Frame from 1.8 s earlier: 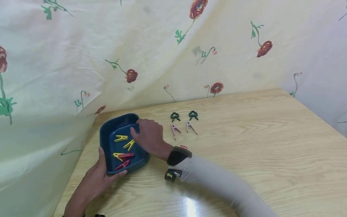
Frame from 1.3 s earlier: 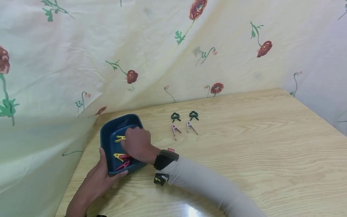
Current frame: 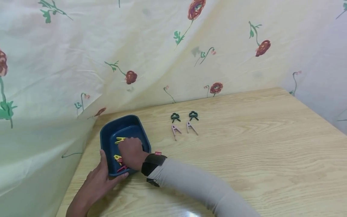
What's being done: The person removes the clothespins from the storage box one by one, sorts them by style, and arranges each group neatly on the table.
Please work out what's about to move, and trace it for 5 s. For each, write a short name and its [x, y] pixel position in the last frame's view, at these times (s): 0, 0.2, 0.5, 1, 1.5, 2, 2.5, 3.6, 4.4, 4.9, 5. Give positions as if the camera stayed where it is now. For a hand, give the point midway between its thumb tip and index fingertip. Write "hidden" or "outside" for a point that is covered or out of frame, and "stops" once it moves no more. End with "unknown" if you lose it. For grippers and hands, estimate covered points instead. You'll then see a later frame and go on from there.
yellow clothespin: hidden hidden hidden [122, 133] [136, 125] [156, 127] [163, 144] [164, 150] stops
right hand: [128, 153] [126, 153] [129, 147] [132, 139] [144, 128] [163, 129] [173, 146] [170, 146] [139, 131] [130, 147] [129, 151]

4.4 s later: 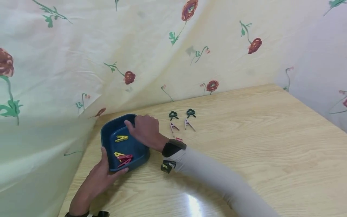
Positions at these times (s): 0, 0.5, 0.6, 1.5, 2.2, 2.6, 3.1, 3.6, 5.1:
red clothespin: [126, 157] [126, 157] [126, 157] hidden hidden hidden hidden hidden [164, 120]
right hand: [138, 128] [129, 144] [129, 147] [119, 158] [120, 155] [124, 152] [125, 143] [134, 140] [173, 115]

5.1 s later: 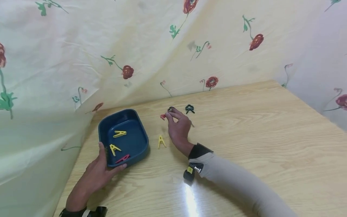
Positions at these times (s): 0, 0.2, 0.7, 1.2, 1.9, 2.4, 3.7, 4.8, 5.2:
red clothespin: [164, 117] [172, 123] [173, 138] [172, 139] hidden hidden [173, 141] stops
right hand: [173, 112] [180, 119] [180, 132] [180, 139] [176, 135] [148, 131] [130, 161] [131, 154] [127, 153]

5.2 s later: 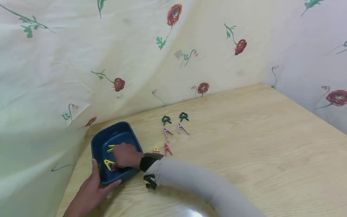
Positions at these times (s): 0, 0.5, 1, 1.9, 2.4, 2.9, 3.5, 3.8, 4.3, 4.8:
red clothespin: [115, 168] [117, 167] [117, 166] [124, 165] [126, 164] [126, 165] [122, 159] [116, 152] [118, 140] [136, 130]
right hand: [122, 165] [127, 162] [127, 159] [132, 159] [131, 152] [132, 159] [129, 156] [124, 148] [128, 137] [146, 128]

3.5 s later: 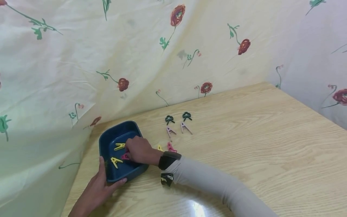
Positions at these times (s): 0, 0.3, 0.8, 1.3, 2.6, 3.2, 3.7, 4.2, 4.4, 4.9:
red clothespin: [126, 157] [121, 150] [123, 139] [140, 128] [181, 145] [182, 146] [180, 146] stops
right hand: [133, 154] [128, 147] [132, 135] [150, 127] [189, 144] [192, 148] [187, 139] [169, 137] [159, 141] [134, 148]

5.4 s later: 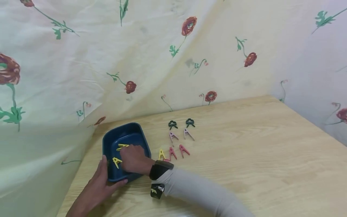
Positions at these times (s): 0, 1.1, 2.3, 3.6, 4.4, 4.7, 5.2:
yellow clothespin: [117, 162] [115, 162] [118, 151] [143, 135] [163, 133] [172, 134] [189, 143]
right hand: [130, 163] [125, 160] [128, 152] [151, 136] [171, 134] [180, 135] [197, 142]

